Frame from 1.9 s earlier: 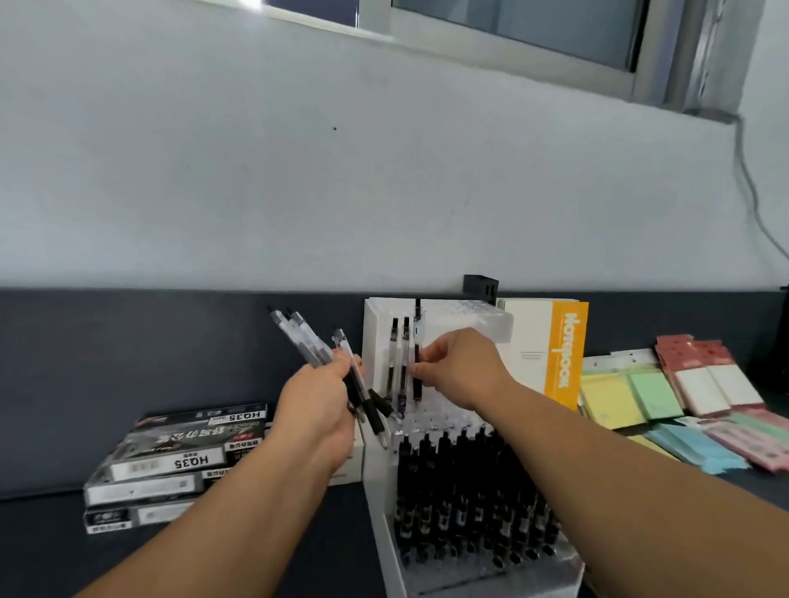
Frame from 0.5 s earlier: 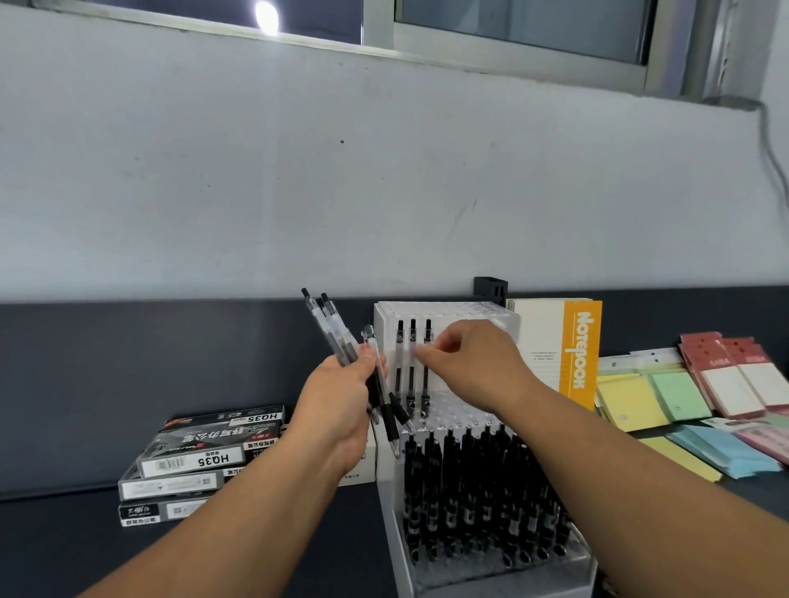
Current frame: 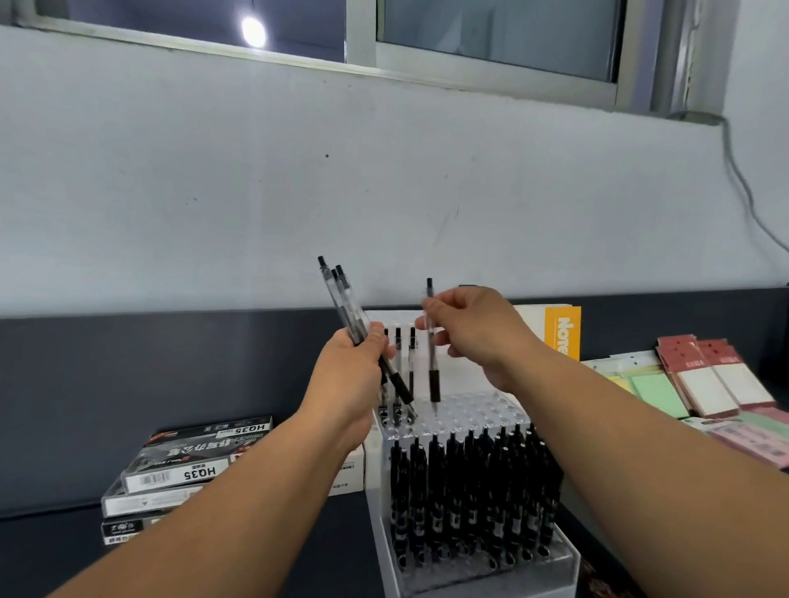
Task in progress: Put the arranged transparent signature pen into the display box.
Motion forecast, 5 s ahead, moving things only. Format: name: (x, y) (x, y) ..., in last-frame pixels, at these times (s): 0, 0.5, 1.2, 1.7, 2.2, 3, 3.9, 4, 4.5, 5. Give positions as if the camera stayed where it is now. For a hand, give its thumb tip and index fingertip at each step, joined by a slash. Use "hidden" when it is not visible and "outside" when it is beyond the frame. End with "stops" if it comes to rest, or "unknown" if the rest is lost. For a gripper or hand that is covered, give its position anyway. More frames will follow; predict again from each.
bunch of transparent pens: (361, 333) (354, 344) (354, 339) (356, 337) (366, 332) (364, 342) (366, 343) (367, 341) (389, 332) (413, 326)
transparent pen with black grip: (433, 345) (427, 366) (427, 372) stops
transparent pen with black grip: hidden hidden hidden hidden (428, 353) (436, 370) (438, 368) (442, 367) stops
transparent pen with black grip: hidden hidden hidden hidden hidden hidden hidden hidden (410, 337) (472, 333)
left hand: (379, 323)/(386, 330) (370, 335)/(377, 334) (368, 330)/(377, 333) (373, 328)/(382, 330) (394, 332)/(407, 336) (378, 347)/(387, 355) (380, 345)/(389, 351) (382, 343)/(391, 348) (402, 338)/(413, 340) (424, 328)/(436, 323)
right hand: (424, 296)/(420, 307) (421, 344)/(422, 347) (428, 360)/(422, 347) (423, 364)/(430, 346) (429, 371)/(428, 351) (441, 383)/(454, 399) (439, 344)/(439, 352) (447, 345)/(446, 352) (448, 335)/(451, 346) (463, 308)/(471, 295)

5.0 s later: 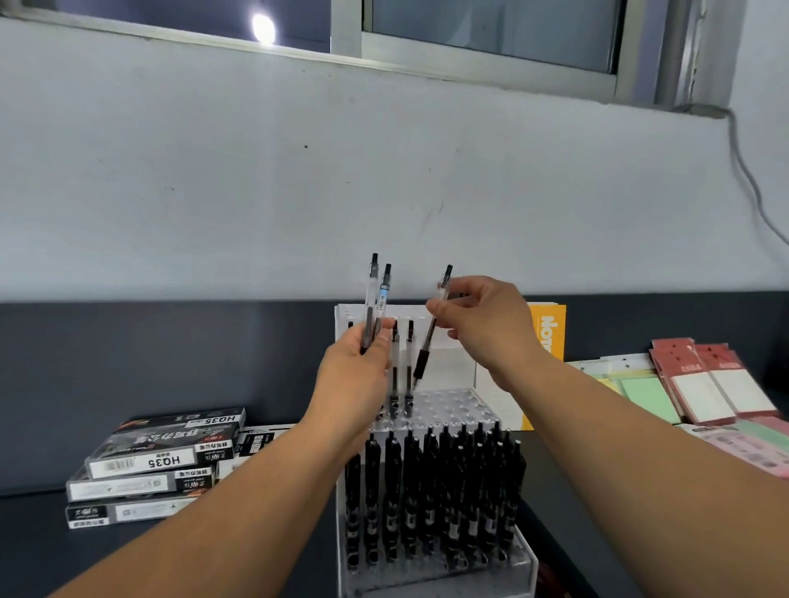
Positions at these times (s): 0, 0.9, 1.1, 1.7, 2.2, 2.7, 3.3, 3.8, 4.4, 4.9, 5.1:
bunch of transparent pens: (374, 318) (383, 322) (421, 323) hidden hidden hidden hidden hidden hidden hidden hidden
transparent pen with black grip: (432, 327) (431, 368) stops
transparent pen with black grip: (380, 314) (391, 318) (429, 324) (452, 345) (441, 365) stops
transparent pen with black grip: (370, 311) (379, 315) (417, 317) (407, 324) (420, 332) (456, 344) (457, 365) (454, 350) stops
left hand: (385, 321)/(399, 316) (395, 334)/(407, 322) (429, 338)/(443, 331) (415, 340)/(428, 334) (416, 331)/(422, 337) (446, 344)/(458, 339) (417, 339)/(422, 304) (402, 342)/(399, 302) outside unknown
right hand: (429, 302)/(440, 289) (423, 340)/(434, 338) (443, 292)/(432, 311) (440, 317)/(456, 321) (426, 346)/(443, 360) (459, 308)/(456, 312) (447, 343)/(453, 342) (440, 331)/(448, 308) outside unknown

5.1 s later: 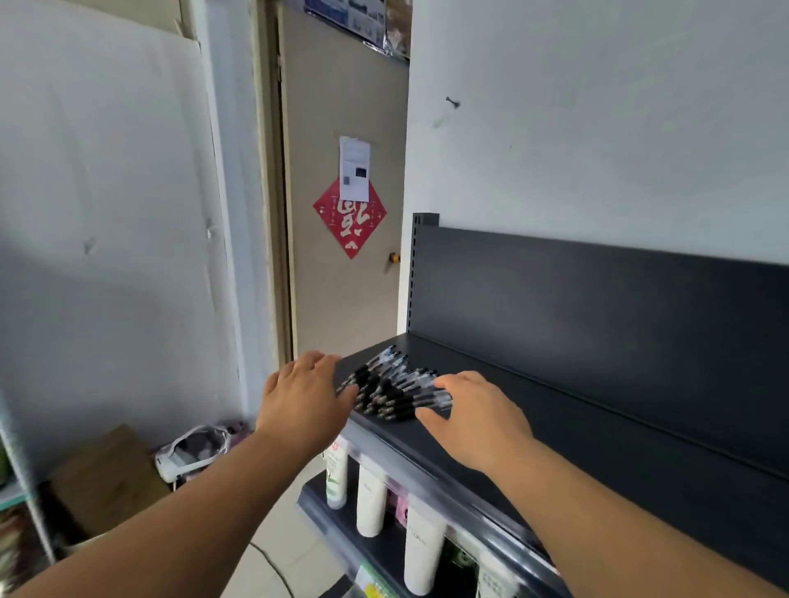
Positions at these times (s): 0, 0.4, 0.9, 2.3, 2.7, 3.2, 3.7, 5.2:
bunch of transparent pens: (381, 375) (381, 375) (388, 369) (393, 350) (402, 342) (447, 356) outside hidden
left hand: (358, 377)/(339, 345) (365, 361)/(349, 356) (384, 369)/(357, 369) (386, 353)/(395, 354) (396, 346)/(403, 343) (446, 353)/(456, 344) outside unknown
right hand: (415, 404)/(431, 376) (397, 383)/(418, 368) (388, 370)/(407, 374) (382, 359)/(388, 356) (399, 349)/(397, 349) (451, 348)/(454, 347) outside unknown

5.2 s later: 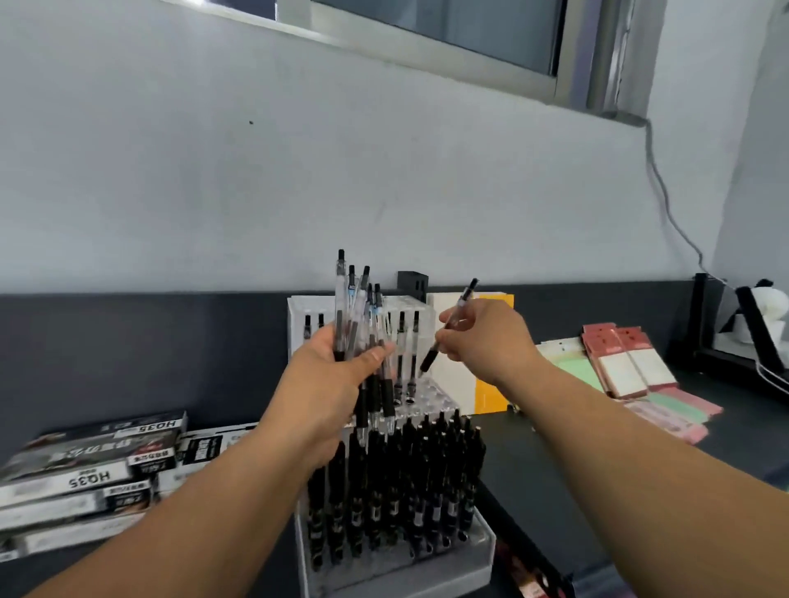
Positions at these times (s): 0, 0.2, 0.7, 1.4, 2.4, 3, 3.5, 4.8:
bunch of transparent pens: (364, 348) (377, 341) (384, 338) (399, 329) (403, 331) (359, 320) (360, 321) (359, 312)
transparent pen with black grip: (448, 328) (437, 333) (427, 355) hidden hidden hidden hidden hidden
transparent pen with black grip: hidden hidden hidden hidden (424, 334) (420, 337) (421, 361) hidden
left hand: (389, 345)/(385, 334) (399, 341)/(395, 329) (407, 341)/(403, 327) (423, 330)/(419, 325) (424, 336)/(424, 328) (380, 330)/(383, 322) (382, 333)/(383, 325) (377, 329)/(379, 333)
right hand: (442, 336)/(440, 329) (430, 334)/(432, 330) (422, 363)/(434, 365) (437, 302)/(434, 305) (419, 306)/(414, 311) (416, 310)/(418, 315) (424, 338)/(428, 366) (408, 323)/(408, 327)

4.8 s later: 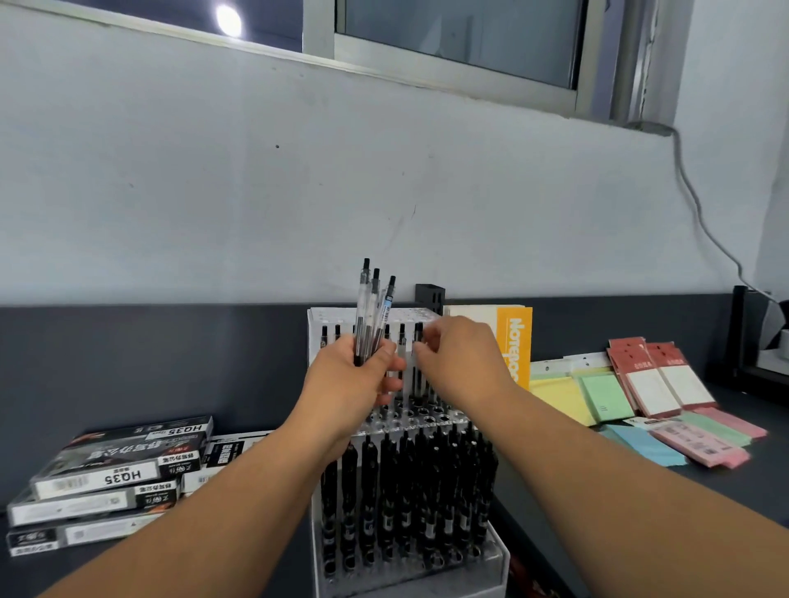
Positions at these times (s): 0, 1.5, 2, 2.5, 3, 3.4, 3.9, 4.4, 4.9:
transparent pen with black grip: hidden hidden (378, 327) (393, 332) (400, 349) (396, 365) (398, 372) (394, 372) (389, 374)
transparent pen with black grip: hidden hidden (369, 315) (360, 313) (376, 339) (380, 351) (381, 371) (380, 369) (375, 368)
left hand: (389, 339)/(392, 344) (379, 325)/(389, 330) (381, 334)/(396, 329) (363, 317)/(380, 314) (382, 347)/(373, 338) (389, 357)/(375, 350) (391, 391)/(373, 383) (388, 359)/(379, 353) (381, 358)/(373, 359)
right hand: (421, 334)/(421, 338) (395, 352)/(408, 367) (408, 295)/(407, 332) (396, 297)/(400, 299) (398, 314)/(398, 297) (392, 340)/(393, 323) (394, 348)/(392, 339) (394, 337)/(386, 323) (385, 331)/(371, 320)

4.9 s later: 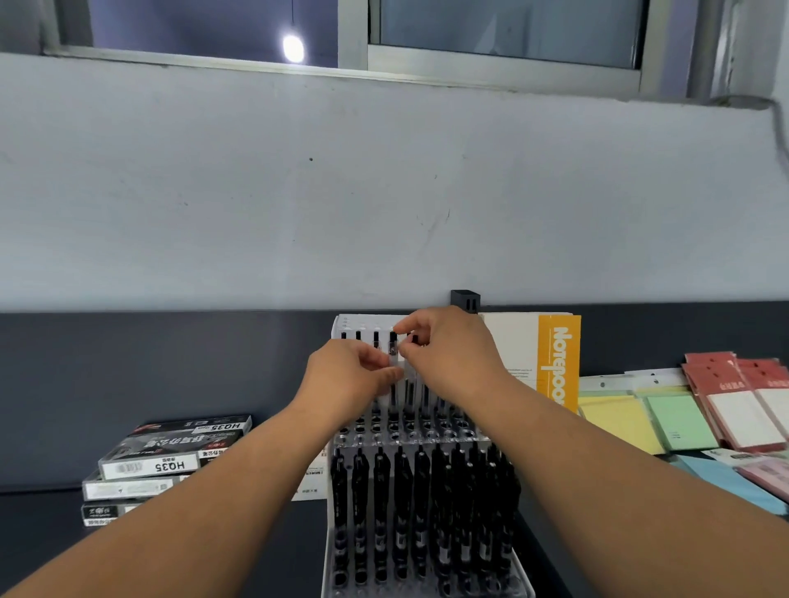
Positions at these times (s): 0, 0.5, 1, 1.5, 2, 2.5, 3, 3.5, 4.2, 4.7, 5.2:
left hand: (401, 367)/(392, 368) (400, 365)/(390, 363) (403, 357)/(396, 322) (400, 344)/(396, 326) (399, 359)/(393, 341) (341, 367)/(315, 329) outside unknown
right hand: (404, 339)/(391, 328) (393, 350)/(406, 334) (396, 353)/(419, 351) (401, 355)/(408, 324) (408, 356)/(416, 339) (346, 362)/(354, 323) outside unknown

